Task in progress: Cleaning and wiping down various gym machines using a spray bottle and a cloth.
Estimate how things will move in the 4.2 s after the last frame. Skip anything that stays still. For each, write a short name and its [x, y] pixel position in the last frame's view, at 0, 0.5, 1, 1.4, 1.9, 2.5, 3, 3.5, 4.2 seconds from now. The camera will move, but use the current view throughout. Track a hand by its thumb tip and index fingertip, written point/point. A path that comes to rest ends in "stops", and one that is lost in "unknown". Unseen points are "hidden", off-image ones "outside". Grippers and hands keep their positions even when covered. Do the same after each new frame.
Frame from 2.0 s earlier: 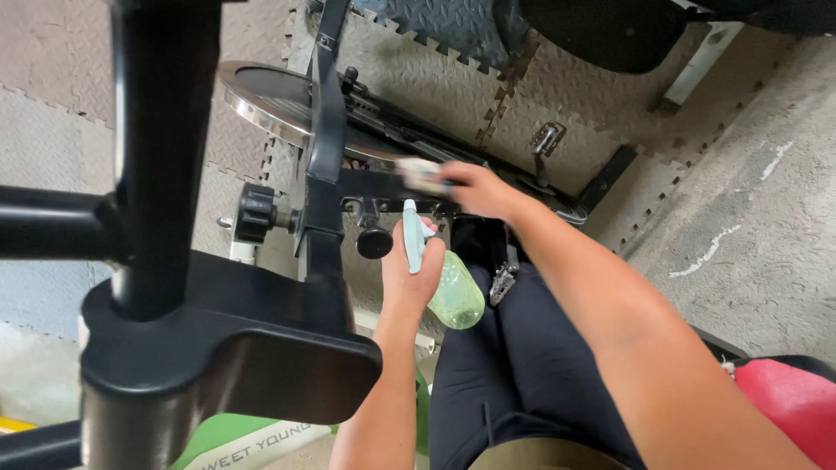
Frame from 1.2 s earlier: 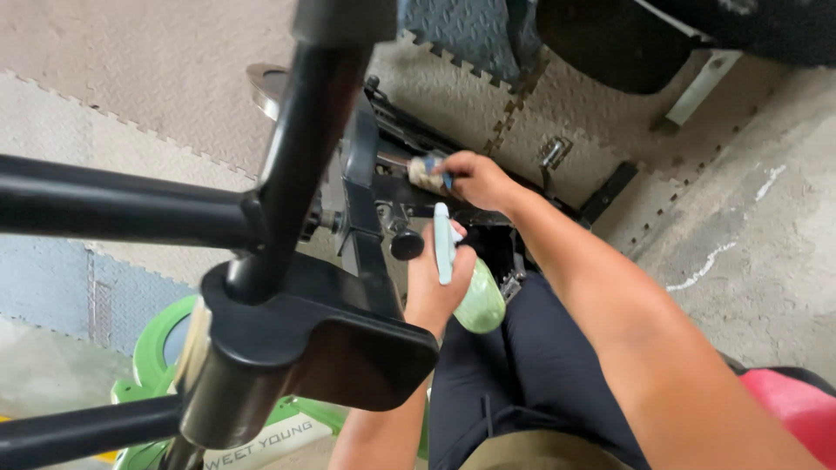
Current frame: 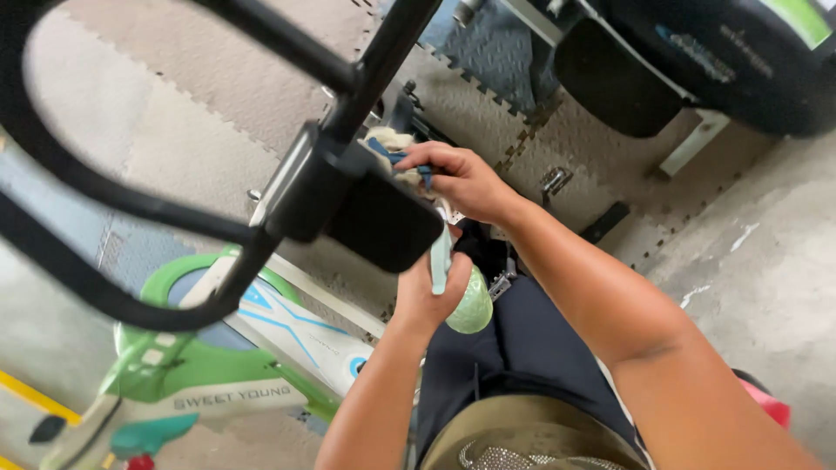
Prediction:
green spray bottle: [461, 287] [491, 329] [456, 312] [440, 299] [449, 293] [461, 277] [461, 271] [455, 278] [442, 355]
beige cloth with blue grip: [398, 155] [499, 226] [379, 263] [388, 145] [436, 111] [454, 152] [457, 158] [463, 168] [414, 179]
left hand: [458, 258]/[454, 236] [493, 285]/[474, 277] [433, 267]/[418, 260] [414, 255]/[404, 246] [424, 248]/[415, 243] [436, 232]/[430, 229] [448, 230]/[443, 221] [441, 233]/[433, 221] [445, 319]/[416, 281]
right hand: [425, 184]/[403, 166] [507, 227]/[493, 212] [417, 293]/[388, 281] [425, 185]/[424, 166] [429, 149]/[428, 130] [464, 202]/[468, 181] [479, 194]/[473, 181] [474, 209]/[460, 197] [473, 213]/[428, 180]

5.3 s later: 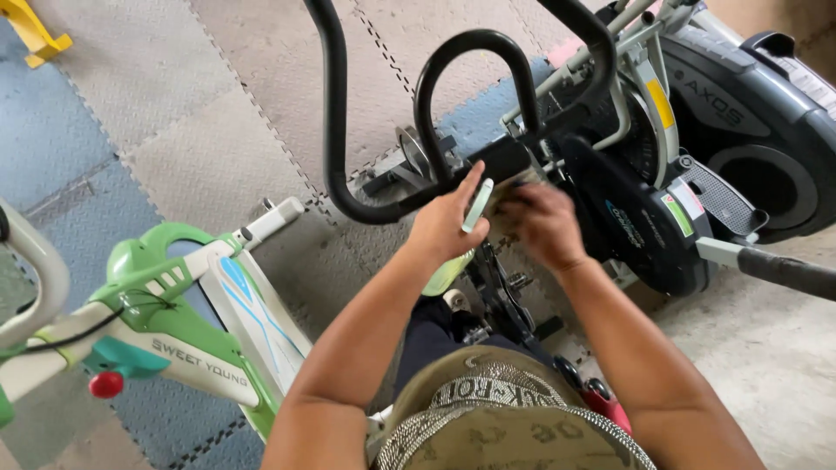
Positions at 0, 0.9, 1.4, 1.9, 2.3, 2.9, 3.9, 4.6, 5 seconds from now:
green spray bottle: [451, 261] [471, 259] [473, 261] [451, 258] [483, 279] [522, 389] [535, 411] [535, 411] [532, 405]
beige cloth with blue grip: [515, 204] [511, 182] [515, 182] [520, 176] [545, 275] [616, 451] [617, 428] [644, 445] [615, 460]
left hand: [482, 225]/[477, 158] [485, 211]/[472, 149] [485, 213]/[470, 151] [479, 212]/[476, 151] [535, 267]/[561, 223] [571, 405]/[597, 391] [565, 416]/[599, 386] stops
right hand: [511, 220]/[501, 211] [515, 207]/[493, 193] [519, 209]/[498, 193] [515, 207]/[500, 187] [534, 301]/[534, 278] [608, 469]/[624, 461] [599, 441]/[606, 424] [641, 458]/[640, 443] outside/[609, 460]

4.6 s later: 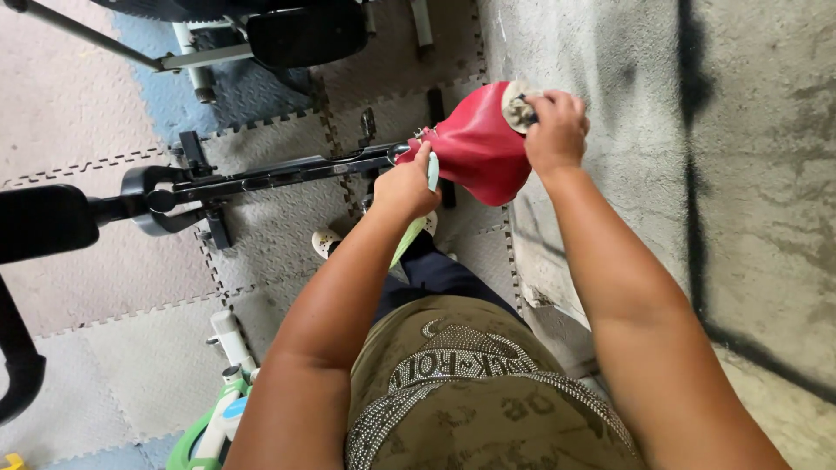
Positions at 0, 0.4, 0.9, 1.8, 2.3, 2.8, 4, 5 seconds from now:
green spray bottle: [415, 227] [407, 229] [233, 271] outside outside outside outside outside
beige cloth with blue grip: [521, 107] [511, 156] [351, 118] [51, 196] [86, 207] outside outside outside
left hand: [434, 194]/[424, 140] [427, 196]/[425, 141] [259, 208]/[241, 154] outside outside outside outside outside
right hand: [532, 119]/[518, 111] [523, 184]/[506, 164] [384, 154]/[359, 117] [112, 202]/[50, 194] [135, 220]/[87, 224] outside outside outside

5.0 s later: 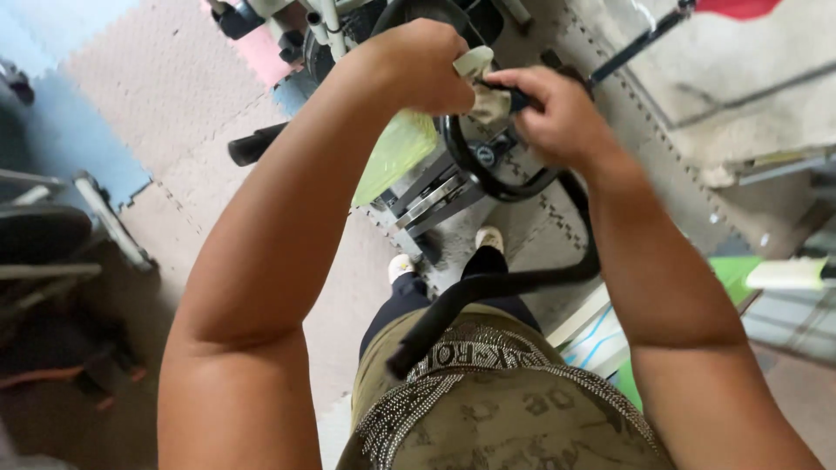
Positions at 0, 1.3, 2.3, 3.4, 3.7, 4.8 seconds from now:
green spray bottle: [402, 146] [457, 259] [442, 258] [449, 255] stops
beige cloth with blue grip: [489, 97] [555, 154] [584, 169] [563, 250] [573, 228] [551, 194]
left hand: [460, 102]/[455, 80] [520, 236]/[523, 214] [491, 248]/[508, 226] [502, 268]/[522, 245] [506, 269]/[517, 247] [520, 264]/[523, 223]
right hand: [524, 115]/[492, 80] [579, 173]/[562, 150] [569, 196]/[541, 178] [567, 291]/[558, 261] [599, 262]/[583, 231] [561, 202]/[571, 180]

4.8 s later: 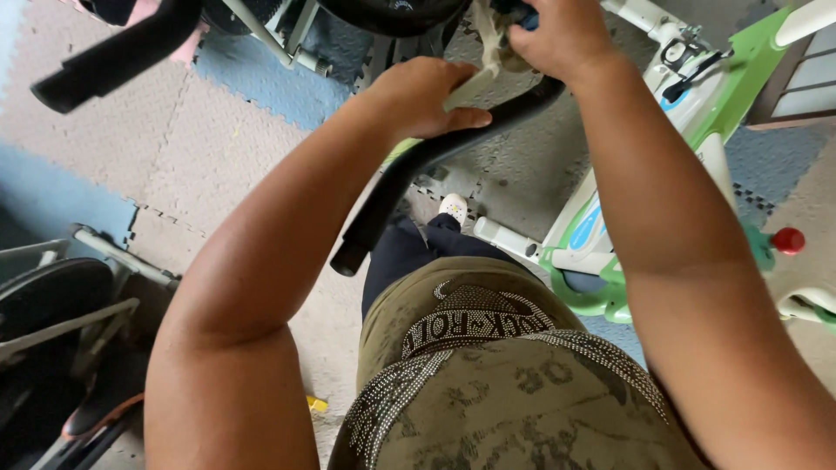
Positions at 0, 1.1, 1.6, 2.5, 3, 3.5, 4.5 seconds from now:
green spray bottle: [411, 141] [381, 150] [363, 134] [319, 183] [340, 191] [364, 177] [406, 152]
beige cloth with blue grip: [502, 29] [489, 169] [529, 157] [469, 118] [488, 100] [492, 134] hidden
left hand: [486, 123]/[476, 75] [449, 143]/[457, 105] [427, 189]/[424, 115] [404, 204]/[390, 155] [413, 195]/[394, 153] unknown
right hand: [516, 32]/outside [537, 139]/[507, 112] [576, 143]/[563, 131] [465, 150]/[461, 132] [503, 116]/[511, 97] [504, 106]/[519, 96] unknown

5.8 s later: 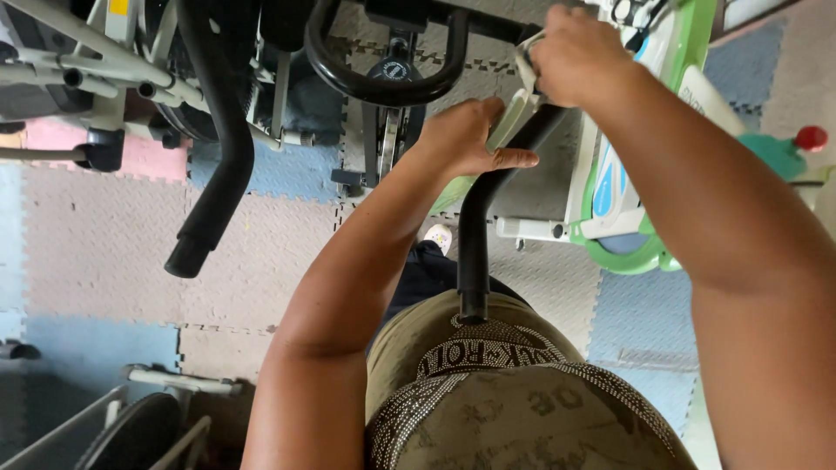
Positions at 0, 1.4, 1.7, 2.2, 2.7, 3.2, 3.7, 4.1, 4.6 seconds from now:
green spray bottle: [464, 180] [414, 211] [381, 221] [395, 232] [417, 204] [439, 201] [467, 161] [421, 214] [394, 290]
beige cloth with blue grip: [529, 65] [523, 121] [501, 188] [505, 162] [510, 166] [524, 137] [559, 89] [484, 180] [470, 267]
left hand: [533, 171]/[496, 127] [481, 189]/[456, 162] [455, 212]/[440, 186] [465, 216]/[453, 192] [490, 190]/[483, 153] [495, 191]/[489, 150] [502, 191]/[475, 139] [480, 201]/[434, 138] [450, 290]/[434, 211]
right hand: [550, 80]/[545, 73] [521, 130]/[543, 119] [488, 181]/[501, 163] [505, 182]/[510, 172] [504, 180]/[514, 168] [520, 151]/[531, 149] [584, 89]/[558, 82] [509, 169]/[476, 165] [485, 284]/[481, 274]

